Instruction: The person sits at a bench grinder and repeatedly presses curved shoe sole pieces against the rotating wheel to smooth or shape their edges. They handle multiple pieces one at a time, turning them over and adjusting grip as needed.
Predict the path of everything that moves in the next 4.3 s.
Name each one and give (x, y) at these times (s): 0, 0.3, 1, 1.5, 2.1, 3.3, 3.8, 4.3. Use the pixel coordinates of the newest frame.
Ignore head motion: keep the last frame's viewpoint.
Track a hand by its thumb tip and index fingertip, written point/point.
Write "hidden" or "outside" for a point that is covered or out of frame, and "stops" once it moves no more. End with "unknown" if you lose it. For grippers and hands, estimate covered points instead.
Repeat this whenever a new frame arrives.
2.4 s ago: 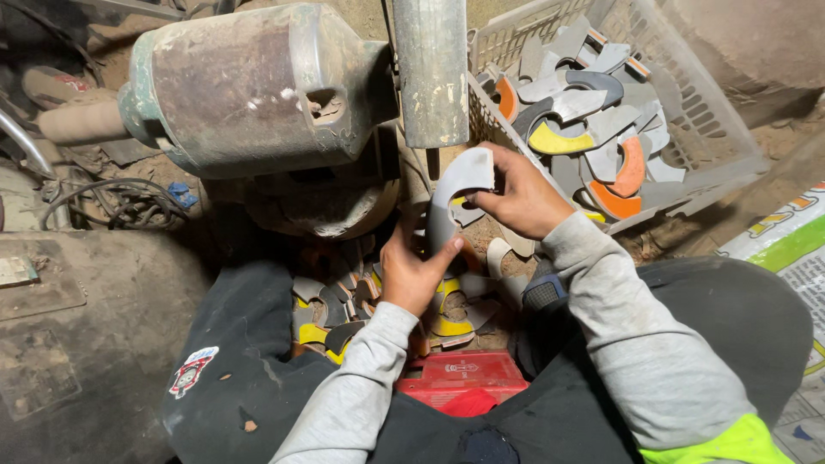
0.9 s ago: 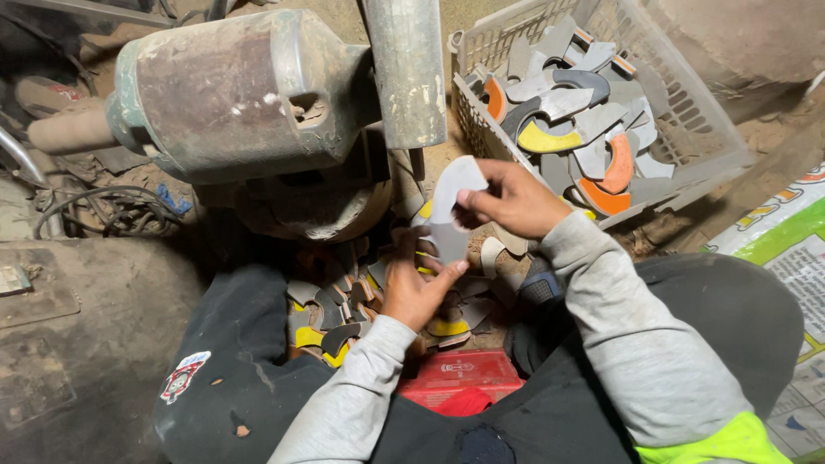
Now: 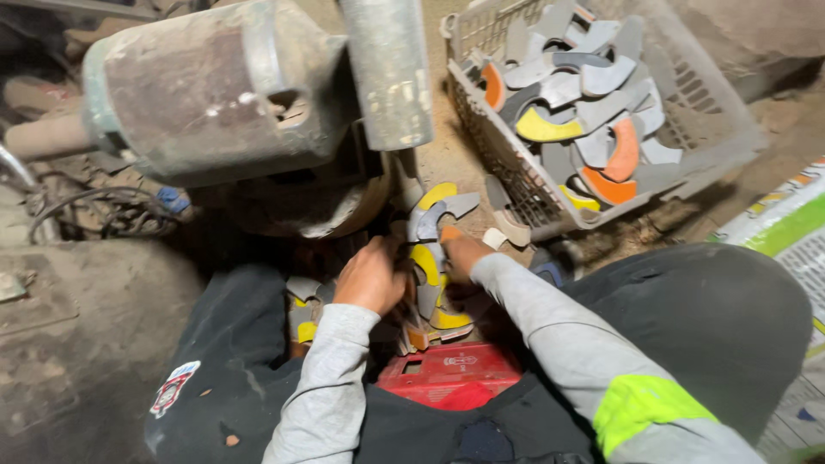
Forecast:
yellow and grey curved sole piece: hidden hidden (438, 233) (461, 231) (443, 166) (441, 157) (440, 166) (438, 158)
left hand: (402, 271)/(399, 241) (413, 278)/(400, 261) (468, 248)/(465, 235) (481, 263)/(459, 240) (507, 218)/(521, 213) (504, 210)/(505, 214) (505, 219)/(492, 234) (502, 214)/(497, 220)
right hand: (437, 267)/(440, 252) (460, 294)/(462, 268) (470, 281)/(454, 237) (478, 235)/(466, 213) (441, 149)/(446, 145) (440, 138)/(434, 122) (438, 147)/(432, 130) (441, 138)/(435, 121)

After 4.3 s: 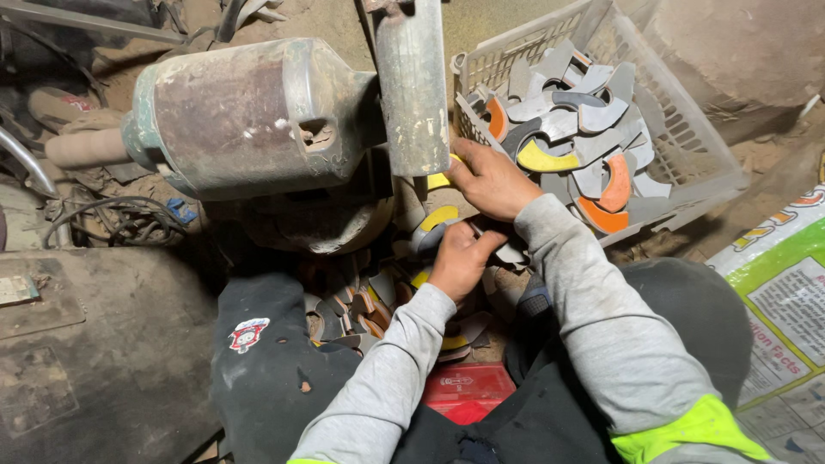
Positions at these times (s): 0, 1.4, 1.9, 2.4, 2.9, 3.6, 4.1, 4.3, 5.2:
yellow and grey curved sole piece: (443, 183) (459, 204) (455, 196) (453, 193) (450, 189) (447, 194) (445, 201) stops
left hand: (502, 238)/(497, 244) (517, 239)/(513, 224) (524, 217)/(517, 190) (531, 212)/(515, 175) (517, 219)/(518, 200) (492, 245)/(496, 231) (476, 246)/(477, 257) (475, 243)/(481, 254) (469, 232)/(469, 246)
right hand: (448, 165)/(442, 149) (453, 216)/(461, 173) (458, 213)/(447, 164) (454, 207)/(442, 162) (445, 198)/(454, 168) (448, 179)/(449, 152) (446, 174)/(446, 152) (446, 170)/(448, 151) (446, 161)/(450, 146)

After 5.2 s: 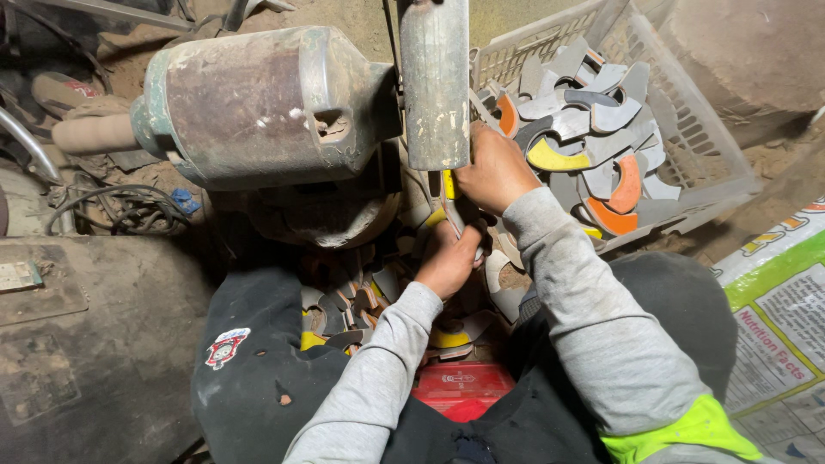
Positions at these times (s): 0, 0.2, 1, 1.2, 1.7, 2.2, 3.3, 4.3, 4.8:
yellow and grey curved sole piece: (449, 193) (448, 191) (450, 183) (449, 181) (463, 212) (495, 212) (463, 185) (456, 183) (452, 183)
left hand: (476, 230)/(475, 244) (476, 227)/(476, 236) (478, 212)/(476, 218) (478, 209)/(475, 216) (517, 271)/(513, 283) (485, 257)/(467, 226) (524, 221)/(533, 206) (506, 236)/(515, 215) (487, 236)/(490, 205)
right hand: (456, 157)/(460, 143) (453, 156)/(460, 138) (446, 141)/(470, 129) (446, 140)/(471, 128) (465, 202)/(454, 174) (518, 193)/(497, 158) (470, 193)/(472, 159) (466, 182)/(478, 164) (459, 177)/(473, 155)

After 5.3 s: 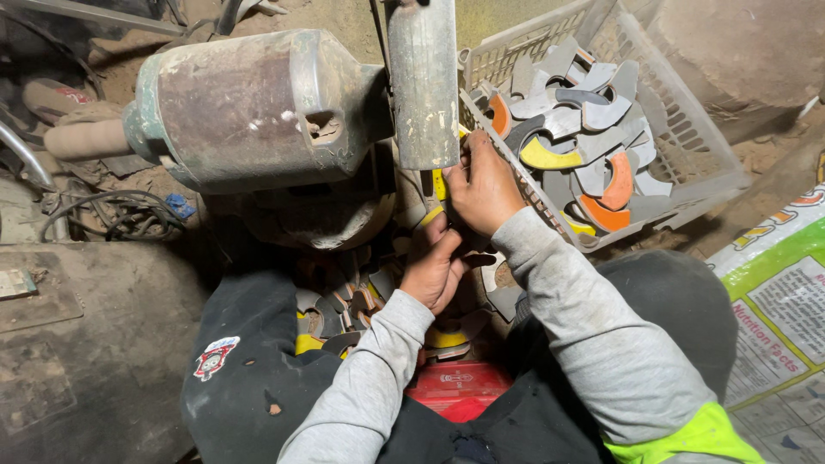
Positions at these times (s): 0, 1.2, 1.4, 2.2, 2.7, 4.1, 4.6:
yellow and grey curved sole piece: (440, 184) (440, 175) (439, 175) (461, 247) (473, 219) (443, 176) (456, 202)
left hand: (461, 233)/(467, 208) (448, 213)/(446, 198) (450, 209)/(450, 203) (542, 264)/(548, 255) (480, 259)/(476, 246) (463, 195)/(471, 200) (536, 231)/(547, 231)
right hand: (453, 165)/(466, 150) (441, 144)/(463, 134) (441, 139)/(464, 128) (475, 245)/(471, 237) (493, 210)/(487, 193) (442, 111)/(456, 108) (454, 189)/(451, 165)

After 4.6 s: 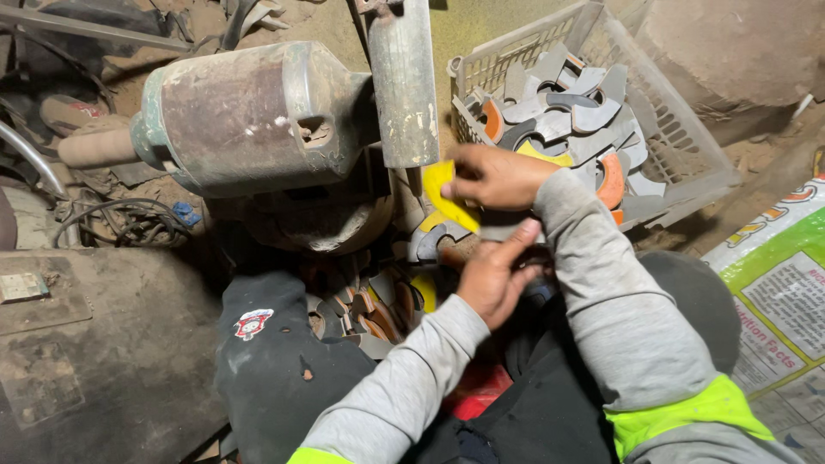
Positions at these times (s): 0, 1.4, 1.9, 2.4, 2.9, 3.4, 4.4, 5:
yellow and grey curved sole piece: (450, 204) (447, 197) (444, 185) (441, 192) (435, 177) (434, 173) (455, 200) (453, 200)
left hand: (527, 230)/(539, 230) (535, 223)/(542, 203) (532, 203)/(545, 194) (485, 242)/(483, 242) (455, 211)/(464, 206) (457, 209)/(460, 207) (460, 241)/(446, 227) (488, 244)/(494, 239)
right hand: (447, 191)/(445, 168) (458, 194)/(450, 157) (455, 182)/(449, 147) (444, 167)/(463, 160) (427, 140)/(452, 135) (430, 126)/(452, 124) (477, 189)/(471, 186) (461, 179)/(472, 171)

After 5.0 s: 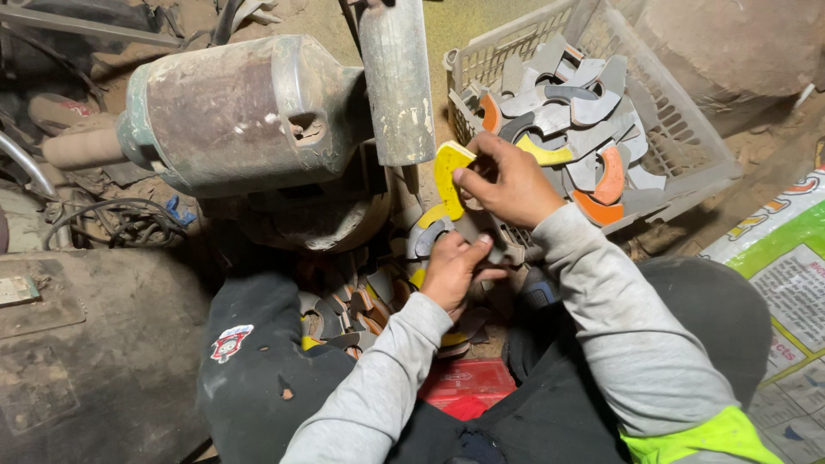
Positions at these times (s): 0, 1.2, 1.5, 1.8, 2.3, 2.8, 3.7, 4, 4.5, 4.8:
yellow and grey curved sole piece: (451, 196) (439, 179) (438, 180) (435, 187) (431, 180) (432, 173) (461, 221) (452, 213) (453, 201) (450, 197)
left hand: (487, 240)/(493, 235) (513, 241)/(523, 219) (496, 251)/(508, 232) (479, 243)/(488, 220) (449, 225)/(456, 204) (446, 201)/(448, 195) (480, 257)/(480, 253) (437, 250)/(436, 256) (463, 251)/(437, 221) (437, 247)/(436, 248)
right hand: (459, 175)/(470, 167) (445, 185)/(445, 151) (440, 176)/(453, 149) (437, 164)/(451, 138) (442, 140)/(457, 122) (432, 112)/(451, 99) (476, 215)/(465, 200) (488, 211)/(494, 199) (471, 176)/(486, 182) (468, 182)/(474, 155)

